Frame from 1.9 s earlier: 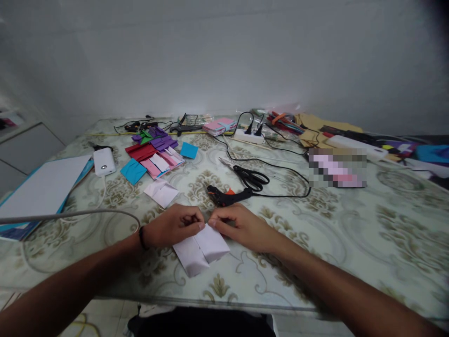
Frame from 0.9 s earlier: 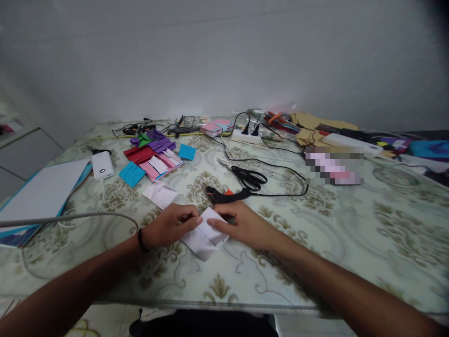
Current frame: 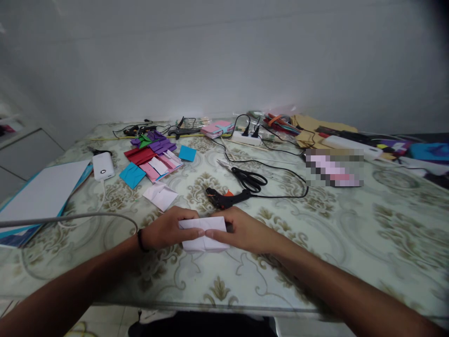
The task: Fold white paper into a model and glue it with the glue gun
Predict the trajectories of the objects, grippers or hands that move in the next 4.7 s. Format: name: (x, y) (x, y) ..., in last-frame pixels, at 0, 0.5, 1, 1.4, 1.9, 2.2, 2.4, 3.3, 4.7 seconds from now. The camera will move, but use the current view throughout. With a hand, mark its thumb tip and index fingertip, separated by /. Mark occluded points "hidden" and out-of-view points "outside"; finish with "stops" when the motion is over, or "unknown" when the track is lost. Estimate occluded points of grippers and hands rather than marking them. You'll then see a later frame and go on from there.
white folded paper model: (204, 235) (203, 234) (201, 238) (200, 240) (200, 241) (203, 239) (203, 239) (202, 245) (200, 246)
right hand: (207, 235)/(215, 239) (209, 216)/(212, 225) (204, 232)/(222, 238) (205, 226)/(215, 235) (206, 224)/(215, 233) (206, 231)/(221, 238) (206, 232)/(222, 238) (207, 222)/(225, 234) (210, 226)/(221, 236)

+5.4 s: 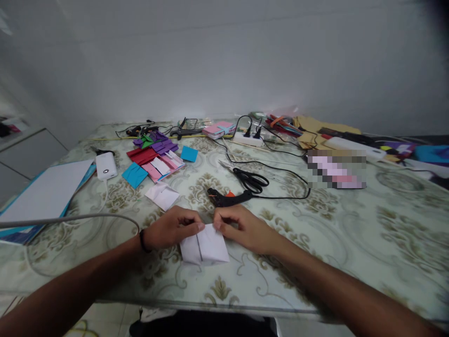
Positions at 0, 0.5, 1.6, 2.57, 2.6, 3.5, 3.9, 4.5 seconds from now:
white folded paper model: (203, 245) (204, 238) (207, 243) (209, 246) (209, 246) (201, 243) (209, 226) (206, 238)
left hand: (205, 226)/(197, 237) (204, 223)/(197, 231) (206, 228)/(201, 235) (210, 236)/(203, 238) (210, 236)/(203, 239) (206, 230)/(191, 230) (205, 215)/(194, 223) (207, 222)/(195, 232)
right hand: (212, 228)/(222, 235) (210, 226)/(223, 233) (211, 241)/(222, 243) (209, 243)/(219, 247) (209, 243)/(218, 246) (206, 233)/(218, 243) (212, 224)/(227, 235) (206, 231)/(209, 238)

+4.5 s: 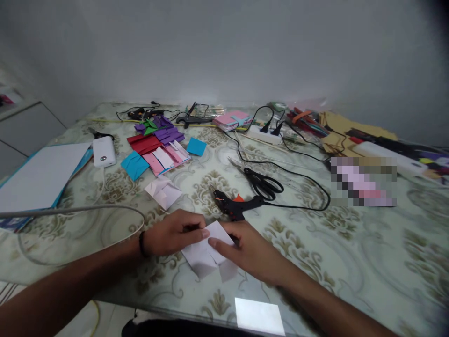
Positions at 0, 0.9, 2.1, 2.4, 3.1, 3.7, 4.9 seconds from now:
white folded paper model: (208, 250) (209, 259) (216, 239) (214, 234) (211, 219) (202, 210) (192, 193)
black glue gun with orange trigger: (234, 206) (234, 206) (234, 206) (234, 206) (234, 206) (235, 209) (256, 213)
left hand: (211, 233)/(197, 241) (218, 233)/(202, 243) (215, 233)/(215, 237) (212, 220)/(207, 233) (208, 215)/(196, 226) (202, 206)/(194, 217) (191, 196)/(186, 198)
right hand: (209, 242)/(211, 248) (210, 247)/(214, 256) (216, 231)/(221, 242) (217, 228)/(229, 241) (218, 229)/(222, 247) (252, 206)/(240, 195) (236, 215)/(254, 224)

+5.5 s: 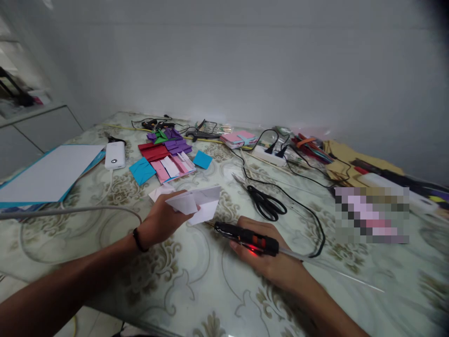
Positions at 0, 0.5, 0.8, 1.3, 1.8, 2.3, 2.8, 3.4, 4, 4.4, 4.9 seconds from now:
black glue gun with orange trigger: (245, 238) (245, 238) (245, 239) (247, 237) (251, 234) (254, 230) (254, 229) (245, 238) (246, 238) (248, 237) (250, 237)
left hand: (197, 207)/(190, 210) (195, 210)/(189, 213) (194, 212)/(190, 213) (194, 210)/(190, 213) (193, 208)/(188, 212) (193, 211)/(187, 215) (191, 209)/(191, 213) (192, 218)/(192, 223) (193, 219)/(193, 224) (191, 214)/(186, 220) (189, 210)/(184, 215)
right hand: (230, 239)/(249, 251) (229, 240)/(250, 251) (229, 239)/(249, 252) (231, 239)/(249, 251) (233, 237)/(253, 249) (238, 231)/(252, 243) (237, 230)/(254, 243) (233, 239)/(243, 249) (234, 239)/(248, 250) (236, 239)/(251, 251) (237, 237)/(253, 250)

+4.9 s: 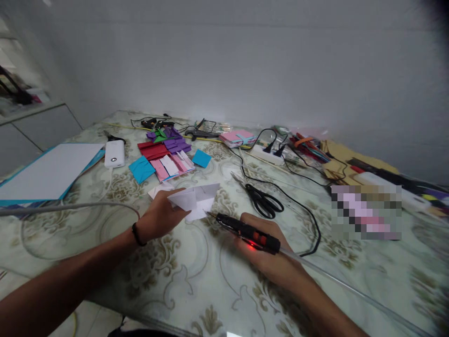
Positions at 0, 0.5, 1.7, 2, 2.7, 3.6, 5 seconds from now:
white folded paper model: (196, 200) (194, 197) (202, 208) (208, 219) (211, 228) (216, 250) (209, 256)
black glue gun with orange trigger: (247, 233) (246, 232) (233, 223) (231, 219) stops
left hand: (188, 207)/(183, 212) (188, 203)/(186, 206) (201, 212)/(203, 210) (208, 226)/(210, 225) (212, 241)/(219, 236) (216, 246)/(208, 241) (217, 249)/(202, 250)
right hand: (234, 233)/(250, 245) (233, 233)/(251, 245) (229, 228)/(227, 205) (223, 238)/(222, 208) (219, 237)/(217, 235) (220, 234)/(236, 246) (218, 233)/(234, 256)

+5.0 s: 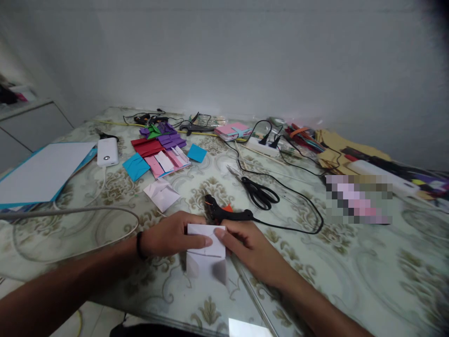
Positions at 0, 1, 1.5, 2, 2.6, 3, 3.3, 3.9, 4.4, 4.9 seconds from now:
white folded paper model: (206, 251) (210, 242) (212, 240) (217, 243) (216, 249) (210, 252) (209, 253) (205, 255) (199, 246) (200, 247)
left hand: (214, 243)/(199, 245) (212, 241)/(215, 239) (210, 225)/(204, 240) (212, 243)/(213, 247) (212, 244)/(208, 254) (210, 245)/(208, 253) (213, 251)/(212, 250) (211, 246)/(201, 251) stops
right hand: (214, 228)/(231, 249) (210, 237)/(218, 250) (211, 241)/(211, 247) (212, 240)/(211, 241) (212, 239)/(216, 245) (212, 234)/(222, 248) (210, 237)/(218, 250) (210, 239)/(220, 249) (219, 227)/(225, 238) (219, 226)/(228, 244)

